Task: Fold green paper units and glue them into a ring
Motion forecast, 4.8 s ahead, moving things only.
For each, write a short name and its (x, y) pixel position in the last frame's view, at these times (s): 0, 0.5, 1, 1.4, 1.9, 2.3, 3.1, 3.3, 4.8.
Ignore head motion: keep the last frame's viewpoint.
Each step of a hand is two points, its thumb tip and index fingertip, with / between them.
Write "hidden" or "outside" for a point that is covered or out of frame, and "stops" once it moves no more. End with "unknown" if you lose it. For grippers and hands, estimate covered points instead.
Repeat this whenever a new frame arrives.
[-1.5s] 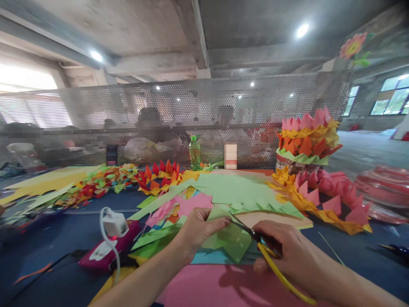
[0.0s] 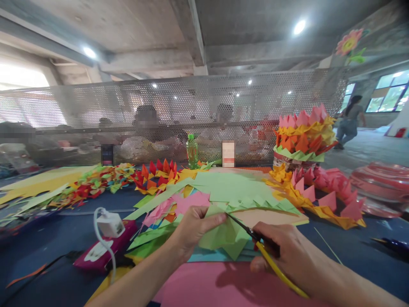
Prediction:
scissors with yellow and red handles: (258, 240) (258, 245) (258, 247) (259, 243) (259, 245) (258, 245) (259, 253) stops
creased light green paper unit: (227, 234) (226, 239) (226, 238) (227, 238) (227, 238) (227, 239) (233, 253) (233, 254) (235, 264)
left hand: (230, 216)/(230, 219) (235, 229)/(233, 229) unknown
right hand: (249, 259)/(265, 253) (248, 273)/(260, 258) (248, 268)/(267, 261) (251, 263)/(262, 262) (247, 272)/(264, 260) (248, 279)/(261, 260) (247, 283)/(260, 264) (248, 277)/(260, 263) (248, 285)/(263, 268)

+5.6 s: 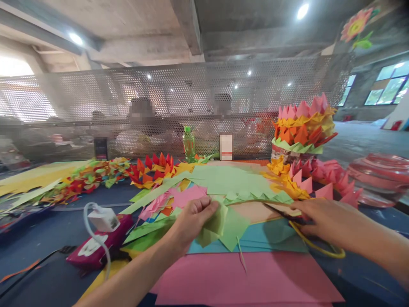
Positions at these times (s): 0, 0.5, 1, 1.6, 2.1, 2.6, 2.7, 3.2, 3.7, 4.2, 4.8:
creased light green paper unit: (223, 226) (221, 227) (223, 234) (238, 224) (247, 230) (246, 236) (245, 236) (245, 236) (246, 233) (247, 232) (252, 232)
left hand: (224, 200)/(216, 217) (227, 204)/(217, 218) (231, 216)/(224, 227) (227, 222)/(233, 213) (246, 253)/(253, 254) (245, 255)/(251, 263) (245, 251)/(250, 261) (239, 244)/(249, 248) (247, 260)/(250, 256) (244, 261)/(251, 254) (241, 261)/(249, 260)
right hand: (302, 220)/(290, 210) (253, 251)/(240, 257) unknown

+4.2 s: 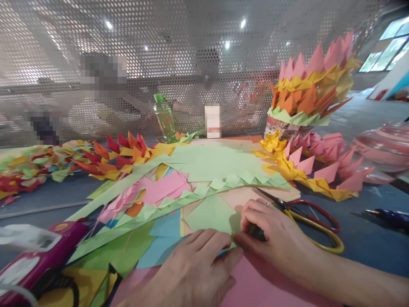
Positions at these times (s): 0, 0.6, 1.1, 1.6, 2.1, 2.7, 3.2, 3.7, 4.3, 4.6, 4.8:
creased light green paper unit: (234, 230) (240, 229) (238, 231) (242, 232) (238, 240) (236, 244) stops
left hand: (229, 274)/(239, 261) (225, 273)/(235, 269) (230, 271)/(237, 271) (232, 269)/(241, 266) (226, 248)/(243, 239) (226, 240)/(229, 246) (225, 237)/(226, 249) stops
right hand: (238, 233)/(250, 237) (246, 232)/(245, 223) (253, 216)/(242, 212) (267, 231)/(259, 239) (250, 241)/(249, 237) (263, 260)/(241, 273) (261, 277)/(236, 278) (261, 279)/(237, 280) (263, 281)/(239, 280) (263, 283)/(237, 277) (270, 297)/(236, 276)

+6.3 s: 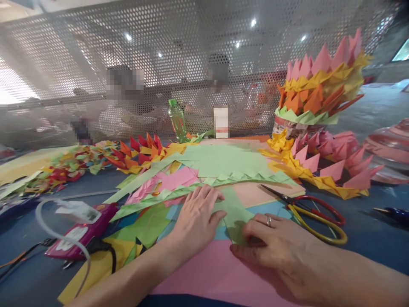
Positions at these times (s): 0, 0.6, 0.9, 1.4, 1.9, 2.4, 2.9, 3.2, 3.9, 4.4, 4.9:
creased light green paper unit: (238, 226) (245, 227) (246, 230) (241, 217) (243, 226) (240, 226) (239, 225) (239, 224) (240, 223) (241, 223) (244, 221)
left hand: (220, 210)/(221, 204) (228, 221)/(233, 222) (244, 259)/(239, 242) (229, 234)/(241, 234) (236, 248)/(237, 253) (237, 252)/(242, 248) (234, 246)/(240, 245) (231, 242)/(239, 244) (235, 250)/(244, 245) (241, 255)/(242, 250) (237, 255)/(234, 254)
right hand: (266, 262)/(233, 254) (261, 206)/(249, 203) (253, 220)/(245, 208) (258, 228)/(243, 224) (251, 246)/(252, 248) (249, 223)/(257, 233) (247, 223)/(254, 232) (249, 224)/(255, 233) (250, 223)/(256, 232) (254, 227)/(255, 226) (260, 212)/(251, 207)

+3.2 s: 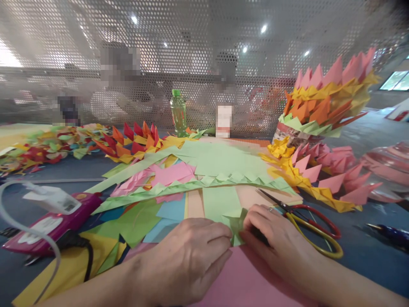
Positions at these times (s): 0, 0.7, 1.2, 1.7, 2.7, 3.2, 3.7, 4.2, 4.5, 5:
left hand: (228, 250)/(235, 251) (232, 258)/(240, 253) (238, 264)/(238, 258) (234, 264)/(228, 261) (235, 258)/(241, 250) (234, 259)/(237, 252) (234, 262)/(236, 257) (234, 262)/(238, 252) (238, 269)/(239, 253) (240, 274)/(237, 259)
right hand: (245, 230)/(252, 240) (247, 229)/(252, 239) (250, 234)/(252, 232) (258, 218)/(249, 212) (262, 234)/(259, 245) (253, 243)/(255, 248) (247, 239)/(256, 245) (245, 232)/(257, 239) (248, 231)/(259, 238) (250, 233)/(252, 230)

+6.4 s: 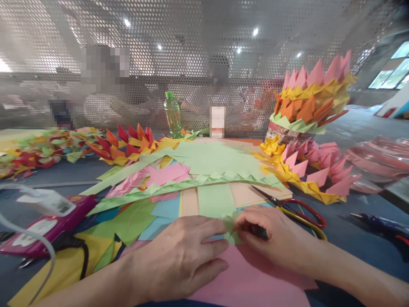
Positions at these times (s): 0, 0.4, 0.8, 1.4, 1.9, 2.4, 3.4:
left hand: (228, 261)/(230, 248) (226, 262)/(231, 252) (226, 262)/(232, 253) (234, 274)/(227, 255) (234, 288)/(225, 262) (233, 285)/(222, 264) (237, 271)/(237, 246)
right hand: (245, 232)/(239, 236) (246, 232)/(243, 244) (250, 240)/(243, 250) (251, 242)/(249, 253) (253, 249)/(241, 246) (255, 252)/(251, 258) (252, 231)/(250, 240)

